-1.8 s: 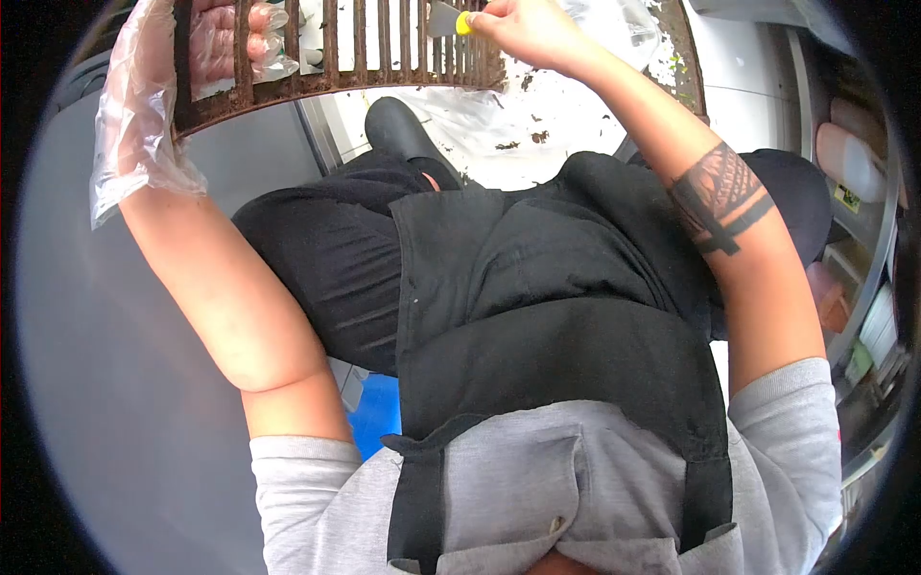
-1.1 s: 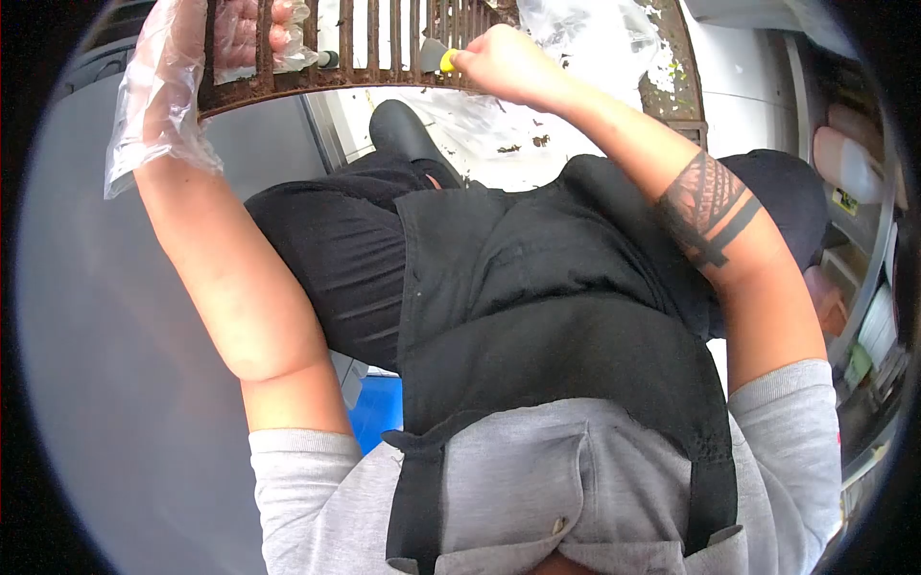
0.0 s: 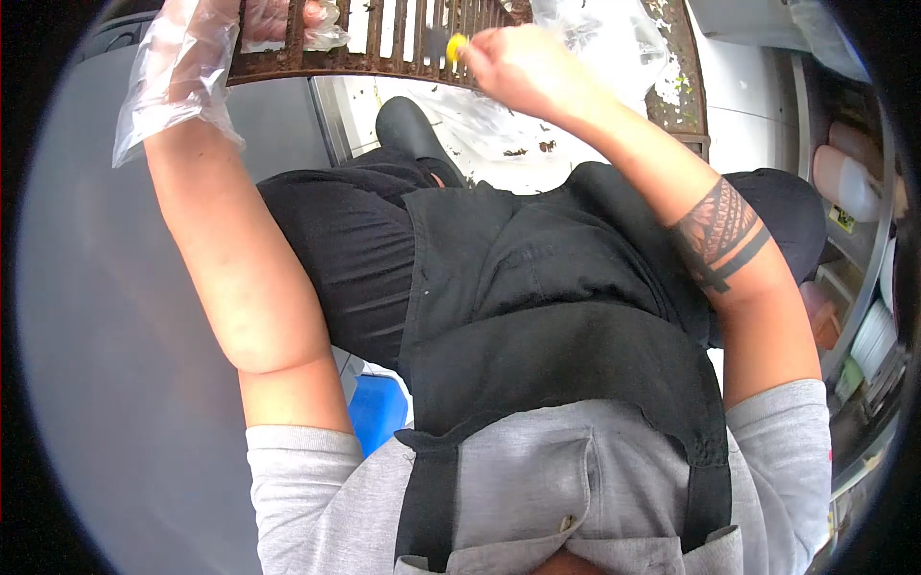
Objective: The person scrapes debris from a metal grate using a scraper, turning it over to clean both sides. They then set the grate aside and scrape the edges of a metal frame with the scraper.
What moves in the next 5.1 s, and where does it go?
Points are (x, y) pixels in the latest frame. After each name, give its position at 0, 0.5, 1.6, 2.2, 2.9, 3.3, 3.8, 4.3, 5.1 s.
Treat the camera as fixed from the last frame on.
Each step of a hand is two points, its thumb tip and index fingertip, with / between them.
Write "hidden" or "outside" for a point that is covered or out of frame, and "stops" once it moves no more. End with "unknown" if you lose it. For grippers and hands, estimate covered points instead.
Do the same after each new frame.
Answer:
rusty metal grate: (396, 20) (412, 17) outside outside outside outside outside outside outside
yellow-handled scraper: (456, 47) (467, 63) outside (421, 45) outside (406, 31) (390, 46) (385, 57) outside
right hand: (464, 43)/(480, 47) (479, 60)/(493, 80) outside (447, 35)/(481, 55) outside (430, 31)/(475, 47) (408, 58)/(409, 53) (401, 59)/(414, 99) outside

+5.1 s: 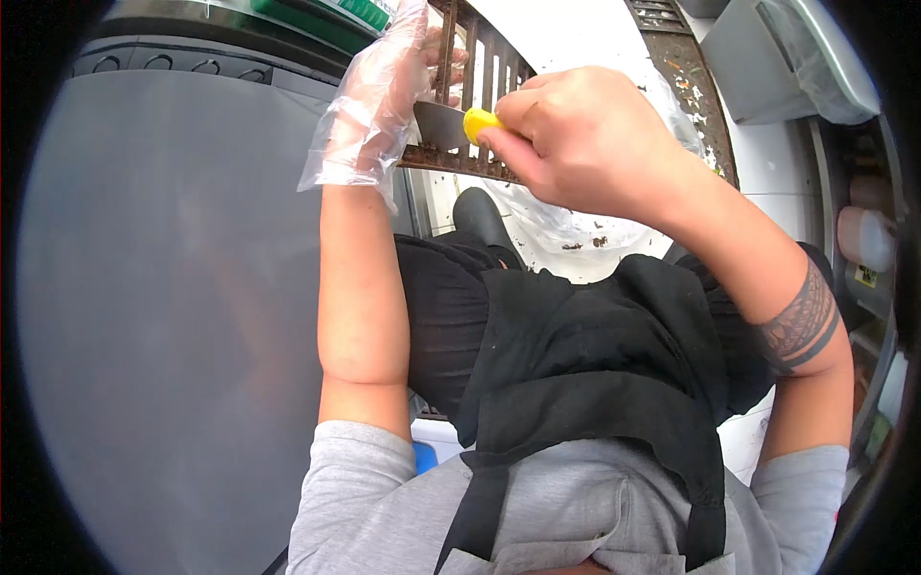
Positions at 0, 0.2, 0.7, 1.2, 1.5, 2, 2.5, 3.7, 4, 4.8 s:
rusty metal grate: (489, 86) (487, 89) (499, 97) (499, 95) (504, 92) (520, 107) (516, 108) (507, 130) (508, 141) (529, 138)
yellow-handled scraper: (479, 126) (482, 145) (484, 156) (464, 156) (477, 154) (587, 133) (580, 108) (560, 189) (558, 156) (576, 98)
left hand: outside/(465, 35) (420, 9)/(448, 39) (413, 14)/(437, 36) (410, 12)/(441, 35) (419, 7)/(454, 28) (430, 6)/(463, 22) (441, 4)/(464, 24) (478, 21)/(494, 33) (503, 18)/(520, 36) (504, 21)/(518, 39)
right hand: (496, 135)/(533, 135) (500, 157)/(535, 158) (497, 169)/(502, 165) (473, 169)/(474, 168) (491, 153)/(498, 182) (590, 146)/(601, 142) (586, 119)/(596, 114) (576, 213)/(565, 191) (560, 176)/(567, 172) (587, 123)/(579, 100)

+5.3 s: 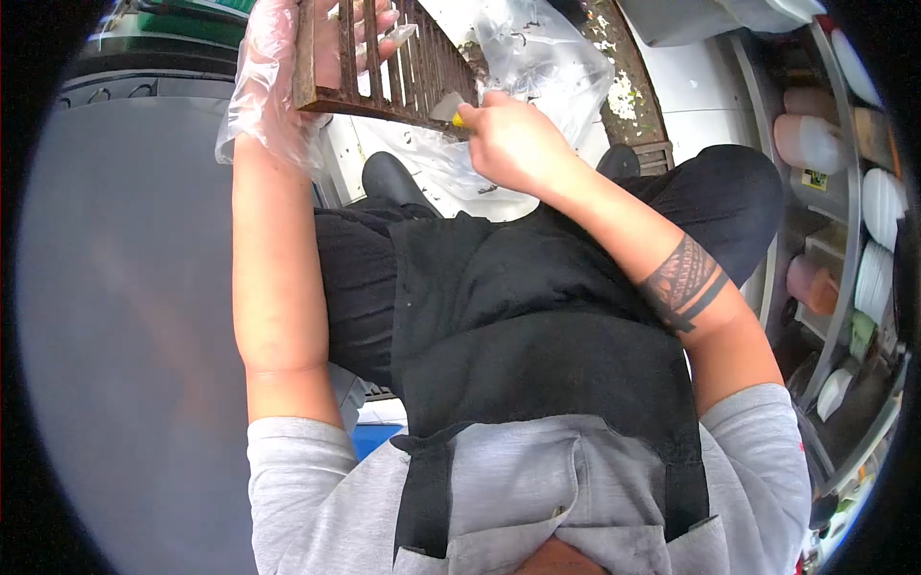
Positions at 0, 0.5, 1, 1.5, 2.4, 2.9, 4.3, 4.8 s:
yellow-handled scraper: (460, 116) (445, 44) (479, 124) (473, 117) (497, 105) (463, 108) (476, 144) (480, 112)
right hand: (478, 133)/(463, 106) (457, 66)/(461, 60) (492, 132)/(486, 119) (478, 137)/(478, 130) (497, 111)/(501, 105) (472, 118)/(475, 116) (483, 146)/(480, 155) (485, 121)/(488, 116)

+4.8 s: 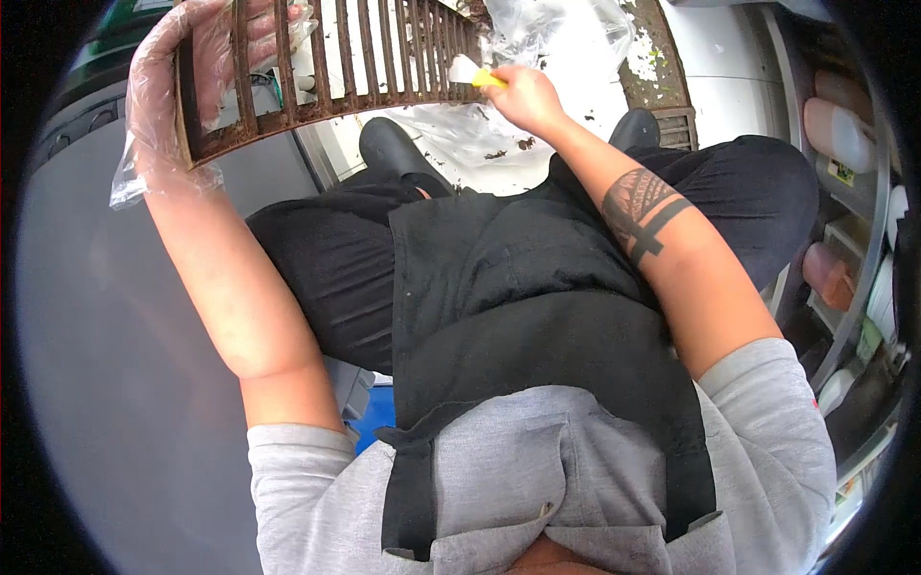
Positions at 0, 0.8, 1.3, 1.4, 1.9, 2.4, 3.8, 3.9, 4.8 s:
rusty metal grate: (363, 40) (361, 39) (354, 39) (373, 30) (360, 44) (363, 46) (357, 43) (359, 42) (376, 27)
yellow-handled scraper: (482, 76) (465, 78) (474, 87) (474, 87) (461, 78) (474, 89) (483, 100) (479, 99) (472, 89)
left hand: outside (216, 6)/outside (183, 33)/(229, 2) (228, 8)/outside (198, 34)/(241, 1) (195, 36)/(238, 1) (216, 11)/outside (230, 6)/outside (221, 7)/outside
right hand: (488, 87)/(492, 80) (491, 88)/(491, 85) (486, 95)/(485, 89) (480, 95)/(476, 88) (483, 89)/(487, 87) (492, 99)/(494, 94) (488, 104)/(487, 105) (487, 103)/(485, 105) (481, 95)/(483, 96)

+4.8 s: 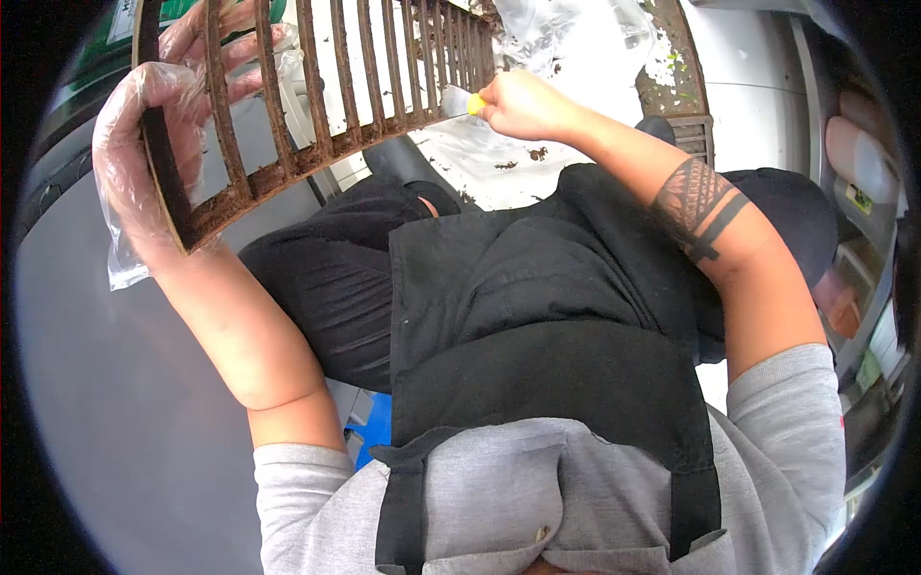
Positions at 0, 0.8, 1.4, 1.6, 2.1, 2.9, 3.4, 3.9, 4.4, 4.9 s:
rusty metal grate: (353, 60) (340, 75) (340, 73) (347, 65) (357, 54) (358, 48) (359, 38) (368, 34) (375, 24) (371, 31)
yellow-handled scraper: (475, 103) (463, 126) (481, 88) (477, 106) (479, 113) (511, 65) (493, 87) (489, 97) (492, 101) (493, 88)
left hand: (170, 68)/(218, 20) (180, 69)/(229, 24) (192, 66)/(241, 28) (169, 85)/(201, 53) (175, 69)/(212, 27) (161, 76)/(203, 18) (165, 59)/(214, 11) (173, 50)/(215, 10) (165, 48)/outside (158, 36)/outside
right hand: (484, 111)/(487, 109) (472, 131)/(482, 140) (496, 94)/(492, 87) (492, 115)/(495, 109) (488, 114)/(478, 114) (514, 71)/(519, 69) (495, 95)/(496, 85) (498, 102)/(500, 103) (497, 104)/(503, 105) (496, 89)/(509, 92)

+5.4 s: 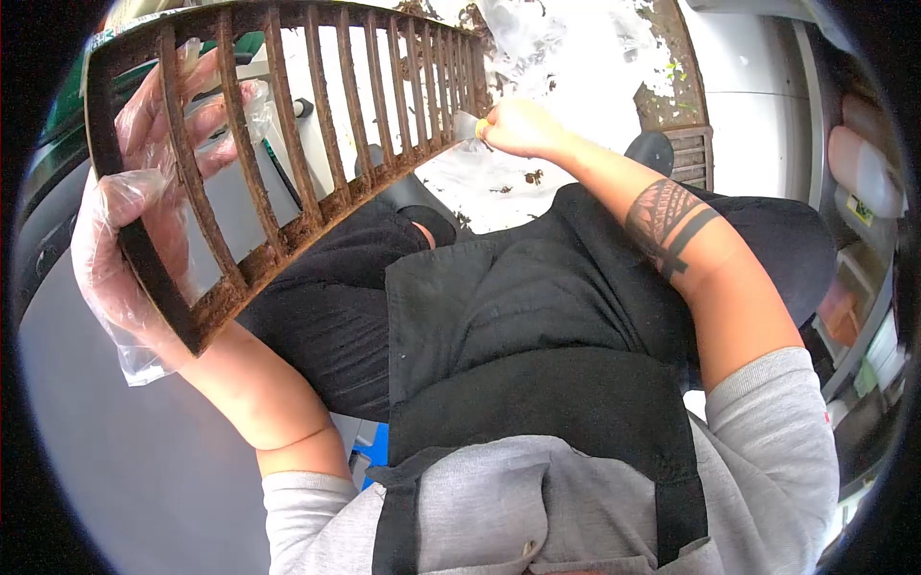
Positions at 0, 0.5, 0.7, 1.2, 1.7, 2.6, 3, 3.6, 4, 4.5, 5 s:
rusty metal grate: (338, 95) (331, 104) (331, 106) (338, 110) (340, 106) (350, 96) (338, 106) (341, 109) (345, 100) (351, 99) (370, 81)
yellow-handled scraper: (482, 128) (489, 137) (477, 113) (471, 122) (472, 130) (485, 115) (482, 106) (492, 128) (497, 129) (489, 119) (495, 125)
left hand: (122, 166)/(181, 62) (121, 174)/(169, 69) (128, 171)/(175, 71) (125, 169)/(173, 75) (131, 160)/(180, 69) (126, 170)/(183, 81) (125, 193)/(161, 180) (112, 178)/(144, 184) (117, 170)/(144, 151) (123, 173)/(145, 120) (142, 139)/(172, 64)
right hand: (488, 127)/(503, 139) (492, 135)/(502, 155) (480, 113)/(491, 123) (471, 127)/(486, 138) (476, 129)/(487, 135) (492, 121)/(497, 121) (486, 112)/(494, 113) (504, 133)/(506, 137) (501, 123)/(505, 141) (497, 125)/(499, 126) (499, 129)/(504, 135)

